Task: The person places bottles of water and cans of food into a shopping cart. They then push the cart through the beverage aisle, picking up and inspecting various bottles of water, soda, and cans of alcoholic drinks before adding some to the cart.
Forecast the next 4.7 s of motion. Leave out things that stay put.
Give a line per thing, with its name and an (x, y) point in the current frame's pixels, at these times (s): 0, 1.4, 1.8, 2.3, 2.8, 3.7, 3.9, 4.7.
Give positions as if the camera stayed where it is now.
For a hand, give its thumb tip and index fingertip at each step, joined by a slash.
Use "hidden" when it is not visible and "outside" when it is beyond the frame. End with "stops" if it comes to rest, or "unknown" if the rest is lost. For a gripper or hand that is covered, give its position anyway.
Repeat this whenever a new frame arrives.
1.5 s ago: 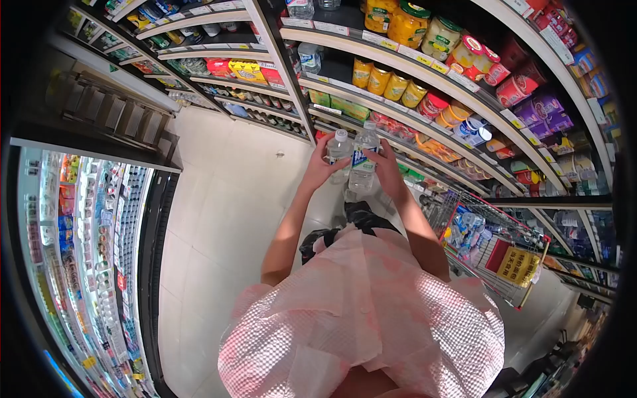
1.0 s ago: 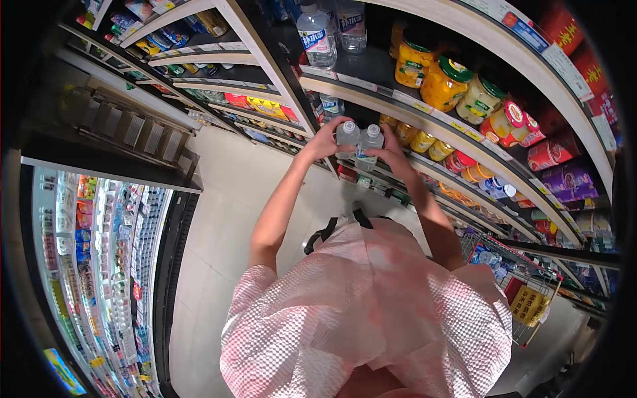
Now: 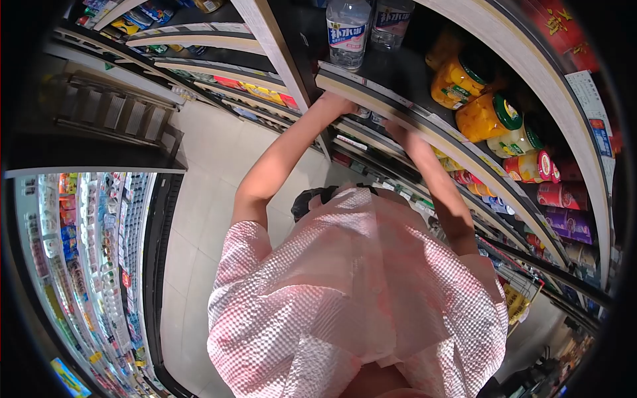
clear water bottle with blue-green label: (379, 119) (368, 97) hidden hidden hidden hidden hidden hidden
shopping cart with red trim: (516, 298) (516, 298) (516, 298) (516, 298) (494, 294) (490, 286) (496, 285) (489, 285)
red-orange can with yellow lid: hidden (453, 269) (453, 269) (453, 269) (453, 269) (449, 269) (445, 268) (478, 302)
left hand: (359, 111)/(362, 90) (340, 239)/(339, 236) (382, 266)/(386, 262) (433, 286)/(436, 279) (450, 294)/(452, 293) (451, 272)/(451, 263) (449, 267)/(446, 259) (475, 297)/(473, 295)
right hand: (386, 121)/(392, 107) (418, 280)/(418, 278) (464, 297)/(469, 294) (485, 309)/(487, 306) (483, 314)/(481, 316) (489, 305)/(490, 310) (493, 304)/(497, 306) (477, 314)/(480, 305)

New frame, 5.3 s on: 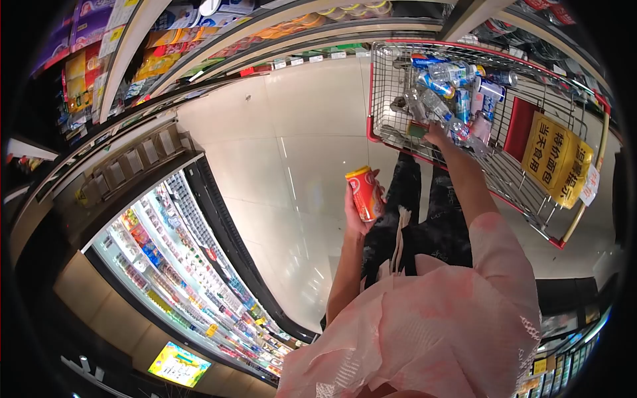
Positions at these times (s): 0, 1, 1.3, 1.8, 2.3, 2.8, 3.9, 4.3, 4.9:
red-orange can with yellow lid: (365, 194) (345, 211) (340, 222) (297, 157) (266, 85) (232, 5) outside stops
red-green can with yellow lid: (419, 130) (424, 203) (435, 185) outside outside outside outside stops
left hand: (345, 182)/(373, 171) (321, 211)/(347, 193) (315, 229)/(335, 206) (270, 160)/(295, 146) (243, 87)/(256, 65) (214, 12)/outside outside outside (356, 189)/(356, 173)
right hand: (419, 139)/(427, 125) (436, 191)/(410, 176) (448, 167)/(435, 136) unknown

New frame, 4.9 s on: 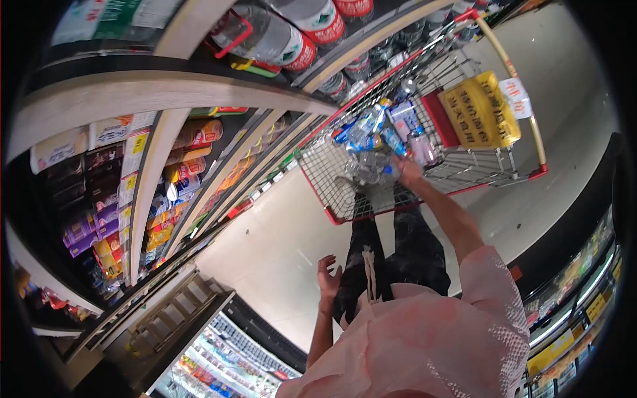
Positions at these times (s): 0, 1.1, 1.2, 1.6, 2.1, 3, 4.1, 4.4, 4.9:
shopping cart with red trim: (418, 129) (422, 139) (425, 138) (440, 156) (504, 182) (582, 123) hidden hidden hidden
bottle with pink label and blue cap: (403, 169) (415, 255) (414, 263) (421, 286) (529, 239) (571, 123) hidden hidden hidden
left hand: (341, 267)/(333, 256) (441, 278)/(439, 265) (437, 283)/(436, 271) (442, 296)/(440, 290) (544, 243)/(537, 235) (581, 123)/(569, 117) unknown
right hand: (402, 178)/(394, 158) (467, 205)/(479, 181) (471, 198)/(477, 183) (477, 206)/(473, 193) (531, 204)/(528, 194) (582, 161)/(573, 157) unknown

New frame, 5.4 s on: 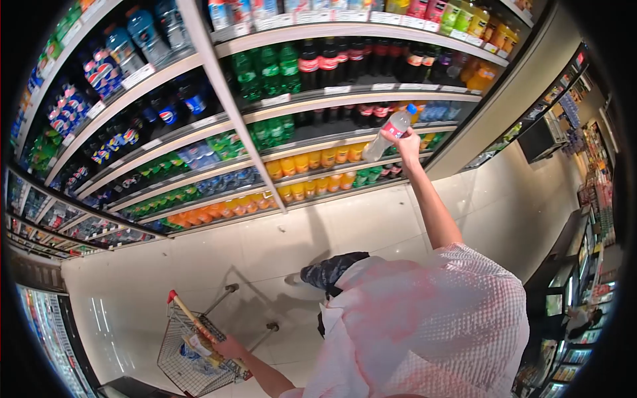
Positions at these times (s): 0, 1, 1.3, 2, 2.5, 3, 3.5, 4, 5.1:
shopping cart with red trim: (199, 350) (351, 296) (375, 277) (384, 251) (388, 248) (384, 248) (410, 220) (375, 232) (342, 237)
bottle with pink label and blue cap: (390, 132) (463, 66) (460, 71) stops
water bottle with blue-white label: hidden hidden hidden (392, 299) (381, 295) (383, 298) (420, 252) (430, 169) (456, 174)
left hand: (226, 336)/(216, 345) (348, 267)/(342, 281) (373, 228)/(363, 245) (394, 295)/(393, 296) (386, 285)/(387, 300) (390, 297)/(389, 300) (420, 260)/(405, 254) (415, 251)/(406, 245) (361, 287)/(352, 284)
right hand: (382, 134)/(393, 127) (451, 65)/(459, 67) (444, 74)/(453, 72) (409, 175)/(412, 169) (420, 174)/(423, 172) (421, 180)/(422, 168) (427, 245)/(413, 242) (432, 183)/(432, 168) (456, 185)/(453, 172)

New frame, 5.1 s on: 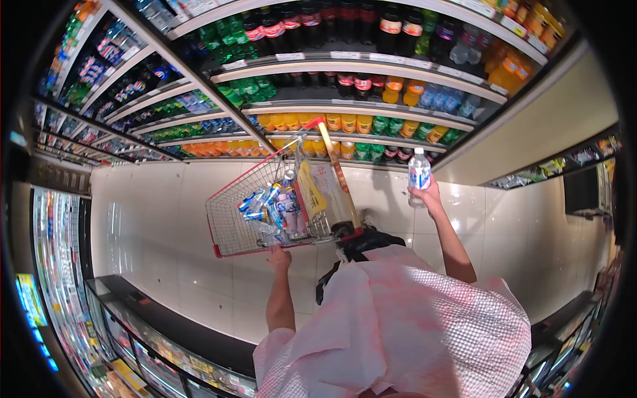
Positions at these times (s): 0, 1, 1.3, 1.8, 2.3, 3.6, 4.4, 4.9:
shopping cart with red trim: (281, 199) (248, 195) (233, 196) (196, 192) (166, 192) (98, 186) (91, 181) (85, 183)
water bottle with blue-white label: (419, 176) (333, 132) (279, 129) (214, 142) (224, 139) (84, 146) (78, 142) (80, 154)
left hand: (286, 252)/(281, 246) (253, 247)/(256, 252) (243, 249)/(247, 255) (202, 242)/(208, 248) (170, 234)/(174, 238) (105, 211)/(101, 212) (96, 198)/(98, 201) (89, 198)/(91, 200)
right hand: (410, 189)/(418, 173) (333, 145)/(330, 129) (280, 143)/(277, 129) (216, 152)/(212, 139) (222, 150)/(227, 135) (81, 152)/(83, 144) (76, 148)/(77, 142) (78, 158)/(78, 154)

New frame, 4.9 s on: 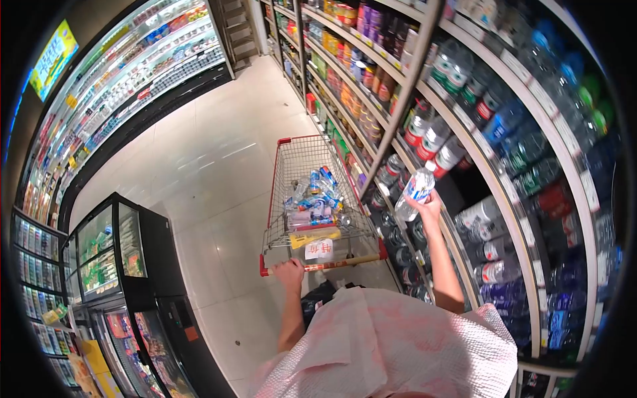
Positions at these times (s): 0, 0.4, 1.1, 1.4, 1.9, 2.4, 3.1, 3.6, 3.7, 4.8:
shopping cart with red trim: (316, 207) (292, 156) (276, 99) (267, 80) (257, 65) (258, 59) (246, 53) (253, 58) (255, 58) (246, 28)
water bottle with blue-white label: (416, 191) (364, 151) (309, 45) (305, 7) outside outside outside hidden hidden hidden
tall pink can: (301, 218) (301, 218) (301, 218) (301, 218) (301, 218) (301, 218) (301, 218) (253, 86) (254, 87) (260, 29)
left hand: (293, 259)/(291, 265) (267, 207)/(267, 214) (254, 136)/(252, 142) (249, 112)/(248, 117) (244, 90)/(243, 95) (247, 78)/(244, 85) (240, 60)/(242, 65) (257, 86)/(257, 84) (258, 87)/(258, 86) (258, 26)/(265, 30)
right hand: (408, 198)/(417, 184) (353, 155)/(364, 147) (298, 46)/(308, 41) (293, 8)/(306, 4) (313, 2)/outside (314, 3)/outside (261, 58)/(262, 59) (263, 60)/(263, 61) (263, 62)/(264, 62) (262, 25)/(268, 26)

